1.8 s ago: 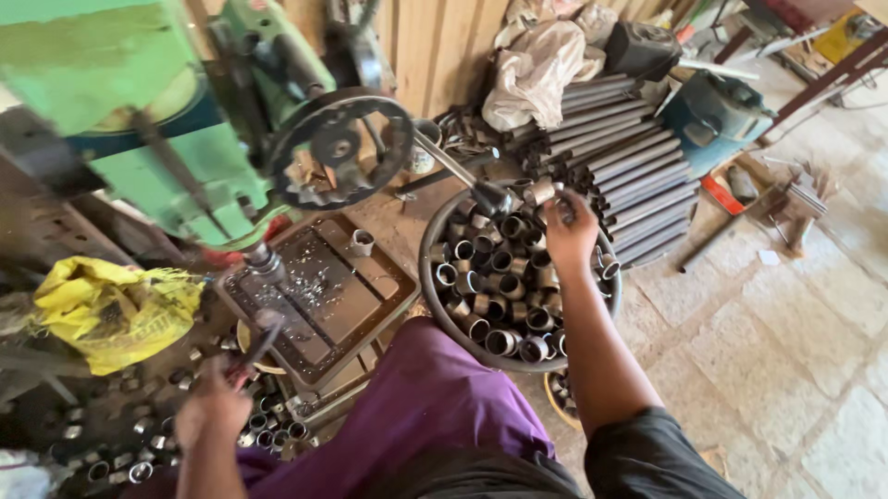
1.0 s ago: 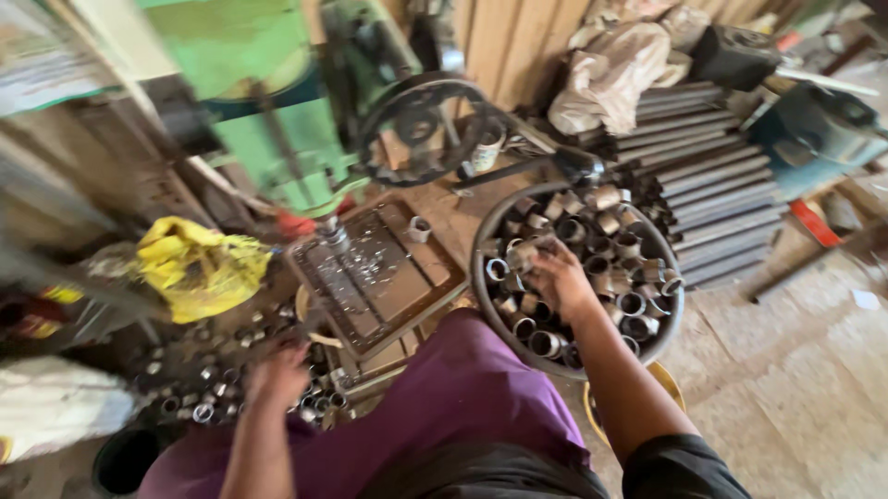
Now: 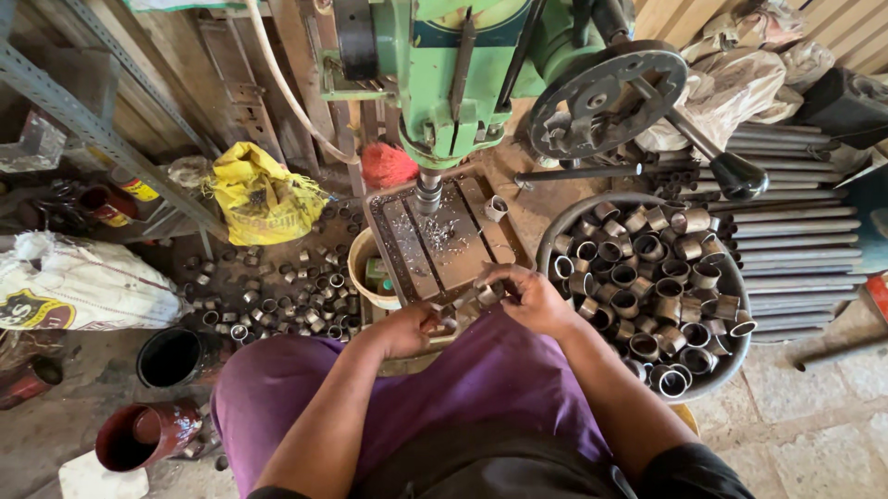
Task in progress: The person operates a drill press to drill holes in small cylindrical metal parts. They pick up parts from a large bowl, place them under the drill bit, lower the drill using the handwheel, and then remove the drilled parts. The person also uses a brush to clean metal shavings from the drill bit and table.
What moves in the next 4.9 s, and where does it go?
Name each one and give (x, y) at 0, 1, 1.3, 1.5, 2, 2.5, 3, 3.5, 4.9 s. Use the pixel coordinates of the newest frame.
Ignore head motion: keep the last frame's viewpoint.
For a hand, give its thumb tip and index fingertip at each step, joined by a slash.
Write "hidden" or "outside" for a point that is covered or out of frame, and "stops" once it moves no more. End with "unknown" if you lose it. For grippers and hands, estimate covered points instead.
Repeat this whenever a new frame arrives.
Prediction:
drill press feed lever with black knobs: (698, 140) (698, 140) (698, 140) (666, 156) (624, 172) (621, 169) (615, 168) (611, 171) outside
metal pliers: (455, 308) (396, 262) (397, 260) (398, 262) (399, 259) (401, 257) (402, 258) (399, 259) (400, 265)
short metal pipe sleeve: (490, 291) (417, 240) (418, 239) (418, 240) (419, 239) (419, 238) (420, 238) stops
left hand: (424, 338)/(435, 325) (384, 273)/(375, 262) (387, 271)/(376, 264) (388, 270)/(377, 264) (388, 270)/(377, 262) (390, 268)/(378, 261) (389, 267)/(378, 261) (387, 270)/(376, 262) (386, 276)/(377, 267)
right hand: (507, 302)/(483, 282) (596, 280)/(600, 257) (768, 153)/(786, 125) (659, 196)/(680, 178) (613, 183)/(618, 183) (613, 174)/(620, 170) (607, 174)/(612, 171) (604, 174)/(608, 171) (640, 30)/outside

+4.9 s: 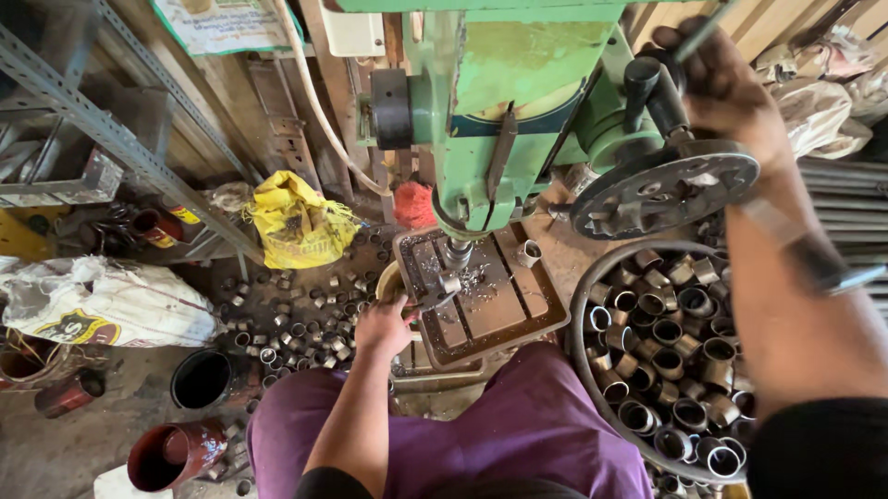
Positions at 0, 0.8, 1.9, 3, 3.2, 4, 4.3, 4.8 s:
drill press feed lever with black knobs: (694, 42) (688, 216) (766, 202) stops
metal pliers: (430, 302) (429, 296) (424, 294) (350, 313) (421, 320) (501, 331) (494, 334) (438, 304)
short metal pipe sleeve: hidden hidden hidden (608, 273) (590, 301) (533, 314) (524, 310) (457, 284)
left hand: (415, 313)/(406, 303) (418, 308)/(408, 299) (414, 306)/(405, 295) (346, 353)/(349, 330) (404, 349)/(412, 331) (466, 351)/(472, 338) (468, 342)/(467, 329) (417, 319)/(412, 299)
right hand: (695, 85)/(687, 33) (670, 234)/(674, 240) (753, 244)/outside (607, 272)/(607, 267) (610, 311)/(613, 292) (541, 299)/(533, 300) (536, 298)/(528, 298) (867, 219)/(762, 210)

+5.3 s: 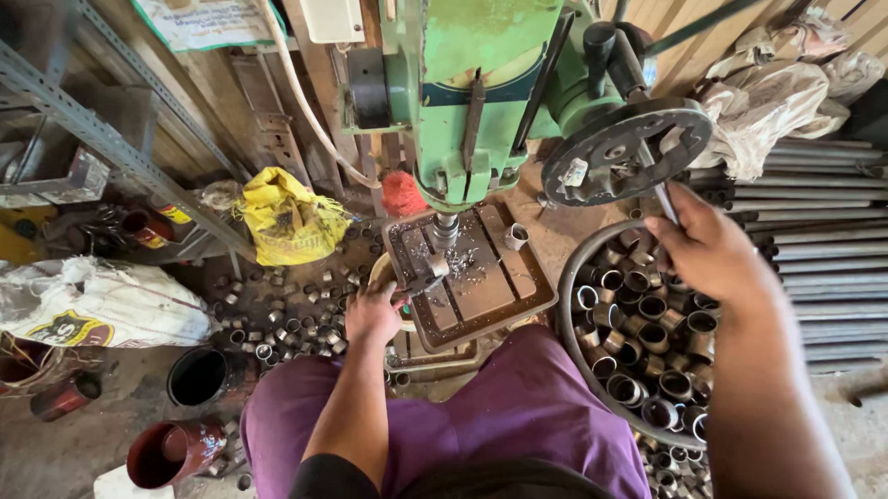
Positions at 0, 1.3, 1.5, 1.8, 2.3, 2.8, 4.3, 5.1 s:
drill press feed lever with black knobs: (663, 200) (645, 197) (643, 197) (639, 196) (631, 194) (631, 195) (632, 5) (658, 188)
right hand: (646, 218)/(651, 184) (631, 213)/(631, 205) (630, 213)/(629, 204) (626, 211)/(628, 197) (618, 205)/(620, 193) (619, 203)/(620, 193) (638, 31)/(619, 4) (642, 212)/(635, 187)

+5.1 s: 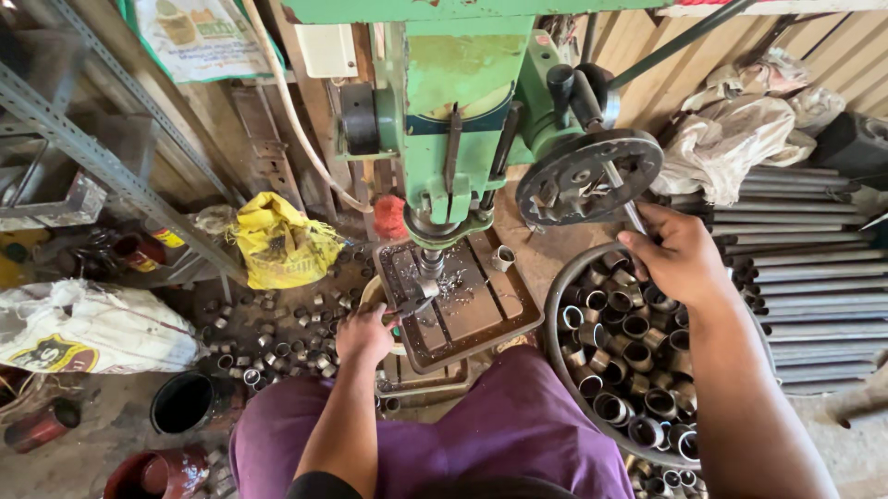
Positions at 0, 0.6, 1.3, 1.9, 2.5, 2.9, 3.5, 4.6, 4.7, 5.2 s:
drill press feed lever with black knobs: (633, 215) (629, 215) (694, 202) (694, 202) (694, 202) (694, 202) (694, 202) (694, 202) (694, 202) (655, 204)
metal pliers: (411, 306) (412, 306) (404, 299) (396, 309) (302, 334) (370, 344) (474, 361) (409, 312) stops
short metal pipe sleeve: hidden hidden hidden hidden (744, 345) (605, 316) (509, 340) (428, 291) stops
left hand: (394, 321)/(385, 313) (396, 320)/(386, 307) (390, 315)/(381, 304) (384, 337)/(372, 311) (311, 346)/(303, 334) (362, 361)/(373, 344) (439, 398)/(452, 387) (396, 325)/(386, 311) stops
right hand: (621, 237)/(614, 213) (621, 235)/(616, 207) (676, 249)/(777, 218) (658, 338)/(699, 313) (741, 339)/(749, 336) (617, 330)/(619, 311) (529, 358)/(505, 322) (721, 261)/(713, 248) (727, 207)/(738, 181) (662, 220)/(652, 207)

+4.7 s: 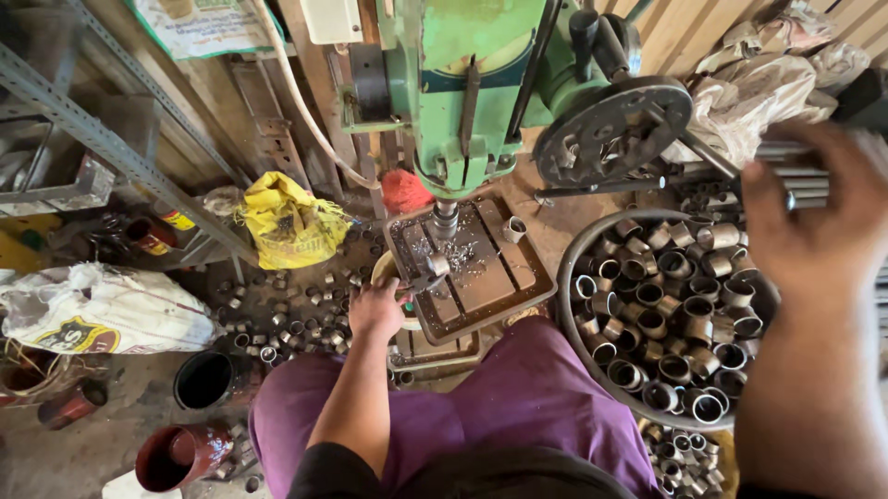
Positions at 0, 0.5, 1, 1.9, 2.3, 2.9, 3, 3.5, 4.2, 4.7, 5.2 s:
drill press feed lever with black knobs: (712, 158) (673, 165) (643, 183) (633, 187) (628, 189) (623, 190) (623, 190) (608, 187) outside (660, 170) (644, 170)
right hand: (751, 162)/(763, 135) (679, 182)/(669, 170) (632, 198)/(633, 184) (617, 201)/(620, 200) (614, 198)/(617, 194) (609, 197)/(612, 191) (609, 195)/(611, 192) (590, 189)/(597, 204) (636, 38)/(619, 8) (634, 184)/(631, 179) (624, 187)/(629, 188)

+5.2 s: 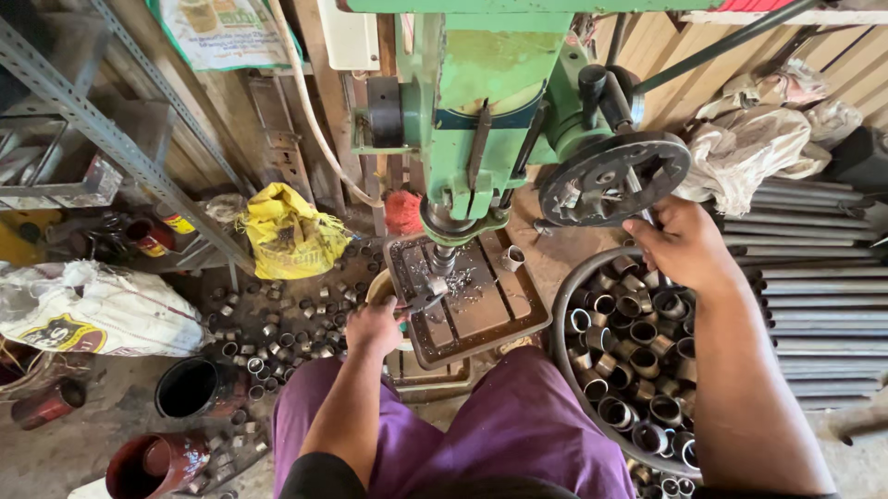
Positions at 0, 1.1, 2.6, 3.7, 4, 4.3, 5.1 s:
drill press feed lever with black knobs: (647, 211) (707, 209) (707, 209) (707, 209) (707, 209) (673, 223) (649, 229)
metal pliers: (419, 304) (415, 299) (451, 329) (427, 316) (419, 302) stops
short metal pipe sleeve: hidden hidden (557, 331) (445, 298) (437, 283) stops
left hand: (406, 315)/(396, 308) (404, 314)/(393, 305) (425, 354)/(438, 345) (413, 327)/(400, 316) (405, 312)/(400, 304) stops
right hand: (627, 225)/(632, 227) (679, 255)/(794, 196) (561, 338)/(553, 308) (572, 308)/(568, 294) (757, 219)/(764, 198) (656, 225)/(662, 231) (630, 229)/(627, 232)

